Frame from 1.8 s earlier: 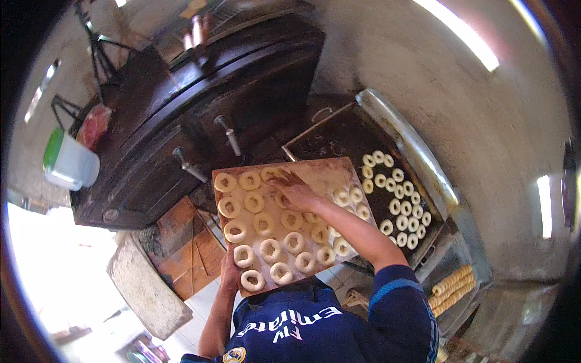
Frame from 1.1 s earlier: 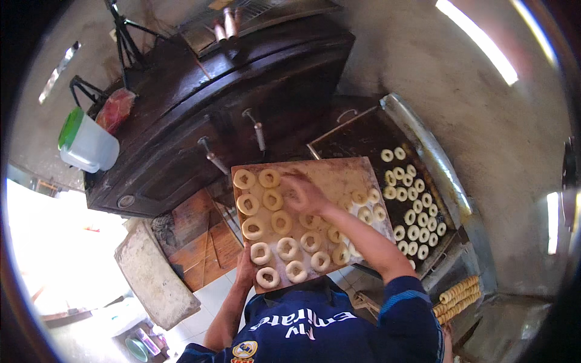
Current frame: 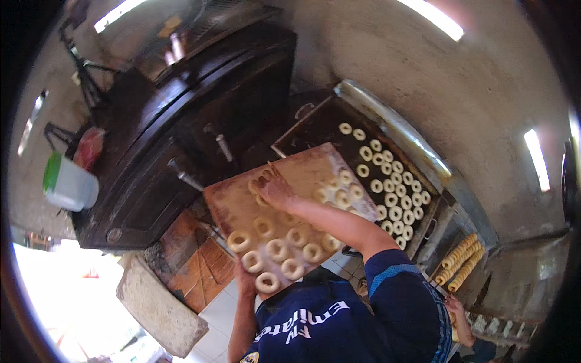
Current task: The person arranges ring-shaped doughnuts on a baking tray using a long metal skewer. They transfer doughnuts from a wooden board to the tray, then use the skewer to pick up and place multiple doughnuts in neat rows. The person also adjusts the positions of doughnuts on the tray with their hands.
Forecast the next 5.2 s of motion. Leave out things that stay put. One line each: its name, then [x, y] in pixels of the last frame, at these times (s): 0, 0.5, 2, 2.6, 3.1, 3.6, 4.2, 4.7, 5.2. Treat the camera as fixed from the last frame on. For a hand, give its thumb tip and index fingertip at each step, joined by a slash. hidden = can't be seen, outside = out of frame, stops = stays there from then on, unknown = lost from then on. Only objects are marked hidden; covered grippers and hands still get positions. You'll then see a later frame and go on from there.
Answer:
floured wooden board: [289, 218] [277, 222] [275, 220] [271, 222] [279, 213] [272, 221] [269, 223] [285, 208] [266, 221]
left hand: [240, 256]/[250, 249] [212, 270]/[221, 260] [214, 270]/[224, 261] [207, 269]/[218, 261] [226, 259]/[238, 249] [216, 265]/[231, 257] [205, 271]/[217, 267] [236, 252]/[250, 241] [200, 269]/[211, 259]
right hand: [264, 193]/[254, 182] [342, 187]/[333, 174] [339, 175]/[333, 166] [339, 179]/[334, 170] [298, 219]/[288, 205] [296, 212]/[291, 199] [327, 166]/[324, 158] [261, 247]/[249, 234] [332, 159]/[326, 150]

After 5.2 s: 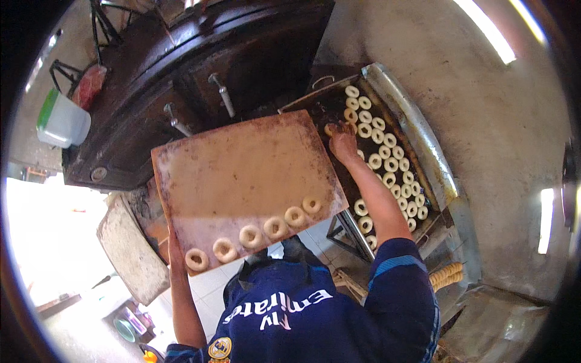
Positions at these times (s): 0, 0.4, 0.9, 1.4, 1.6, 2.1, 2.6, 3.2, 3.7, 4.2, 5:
floured wooden board: [247, 188] [247, 185] [251, 184] [245, 188] [240, 187] [260, 184] [205, 245] [126, 264] hidden hidden hidden
raw dough ring: [196, 260] [196, 260] [196, 260] [196, 260] [196, 260] [212, 256] hidden hidden hidden hidden hidden
raw dough ring: [224, 250] [224, 250] [224, 250] [224, 250] [224, 250] [239, 251] hidden hidden hidden hidden hidden
left hand: [169, 226]/[183, 216] [172, 221]/[186, 212] [173, 221]/[189, 213] [170, 228]/[182, 221] [169, 232]/[179, 228] [195, 221]/[209, 219] [173, 312]/[181, 304] [152, 304]/[151, 298] [214, 225]/[217, 221] [308, 282]/[309, 280] [326, 305]/[324, 302]
right hand: [334, 137]/[329, 127] [315, 208]/[299, 205] [306, 197]/[292, 191] [326, 169]/[318, 156] [325, 163]/[320, 155] [255, 226]/[239, 221] [306, 164]/[300, 158] [231, 252]/[227, 246] [145, 255]/[139, 236] [330, 328]/[339, 324] [338, 346]/[340, 342]

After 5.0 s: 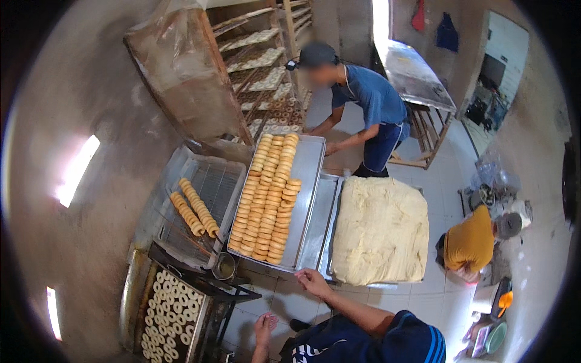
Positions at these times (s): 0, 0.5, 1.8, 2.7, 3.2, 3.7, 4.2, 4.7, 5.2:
floured wooden board with dough rings: [280, 123] [280, 123] [307, 141] outside outside outside outside outside outside
left hand: [267, 315]/[271, 313] [262, 315]/[267, 313] [267, 289]/[269, 285] outside outside outside outside outside outside
right hand: [298, 276]/[295, 275] [301, 279]/[298, 276] [362, 136]/[351, 131] [266, 359]/[270, 359] outside [175, 361]/outside outside outside outside

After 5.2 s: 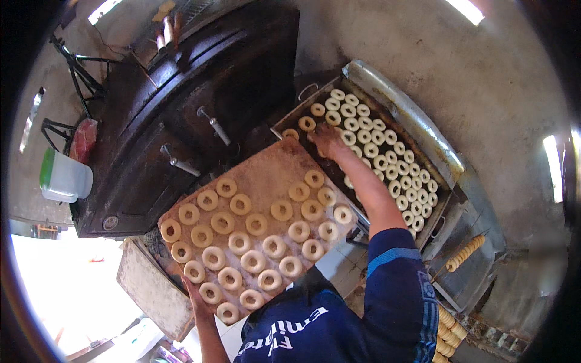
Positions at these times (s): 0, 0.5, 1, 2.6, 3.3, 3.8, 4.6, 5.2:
floured wooden board with dough rings: [256, 229] [256, 222] [255, 222] [253, 226] [258, 220] [230, 256] [165, 287] [162, 268]
left hand: [181, 278]/[196, 265] [182, 272]/[197, 258] [187, 269]/[202, 256] [179, 275]/[191, 260] [179, 272]/[189, 254] [180, 306]/[191, 287] [189, 326]/[185, 309] [192, 296]/[199, 297]
right hand: [319, 142]/[312, 134] [325, 174]/[310, 165] [313, 193]/[299, 180] [337, 196]/[338, 186] [349, 192]/[354, 185] [268, 285]/[264, 278] [269, 254]/[271, 253] [316, 216]/[318, 217]

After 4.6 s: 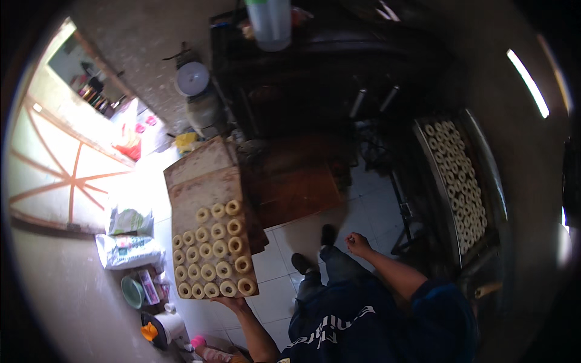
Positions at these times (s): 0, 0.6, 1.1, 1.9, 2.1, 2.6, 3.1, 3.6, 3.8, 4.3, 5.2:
floured wooden board with dough rings: [211, 236] [217, 214] [217, 214] hidden hidden hidden hidden hidden hidden hidden hidden
long thin wooden stick: hidden [278, 198] [278, 198] hidden hidden hidden hidden hidden hidden [429, 209] [433, 221]
shorter thin wooden stick: hidden [303, 189] [303, 189] hidden hidden hidden hidden hidden hidden [431, 191] [432, 170]
left hand: [207, 300]/[211, 278] [228, 266]/[230, 273] [279, 236]/[267, 228] [323, 170]/[313, 159] [326, 168]/[318, 159] [329, 168]/[322, 160] [331, 167]/[326, 162] [338, 171]/[336, 168] [351, 183]/[350, 181] [417, 212]/[415, 216] [415, 180]/[416, 182]
right hand: [344, 241]/[345, 241] [384, 224]/[383, 227] [388, 222]/[383, 222] [355, 200]/[356, 201] [361, 170]/[362, 172] [363, 140]/[365, 143] [364, 137]/[365, 140] [362, 155]/[361, 158] [355, 187]/[352, 190] [398, 218]/[394, 217] [434, 249]/[436, 242]

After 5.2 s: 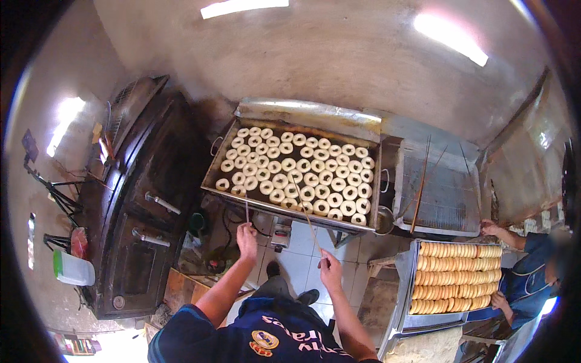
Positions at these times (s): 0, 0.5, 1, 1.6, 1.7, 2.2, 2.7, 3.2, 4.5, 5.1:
long thin wooden stick: [308, 221] [282, 181] [289, 199] [272, 192] [268, 195] [321, 219] [352, 206] [347, 229] [288, 246] [300, 255]
shorter thin wooden stick: [247, 209] [246, 165] [239, 163] [236, 192] [233, 192] [235, 181] [260, 193] [257, 226] [285, 229] [304, 229]
left hand: [248, 226]/[251, 224] [242, 169]/[240, 165] [235, 172]/[236, 171] [227, 194]/[226, 194] [227, 194]/[224, 194] [230, 189]/[230, 187] [249, 201]/[254, 201] [271, 227]/[271, 229] [288, 236]/[291, 233] [303, 247]/[301, 249]
right hand: [322, 258]/[320, 249] [297, 199]/[293, 188] [302, 228]/[304, 218] [295, 213]/[289, 202] [290, 211]/[284, 202] [338, 238]/[339, 225] [359, 221]/[358, 218] [335, 265]/[339, 258] [369, 316]/[378, 312] outside/[366, 355]

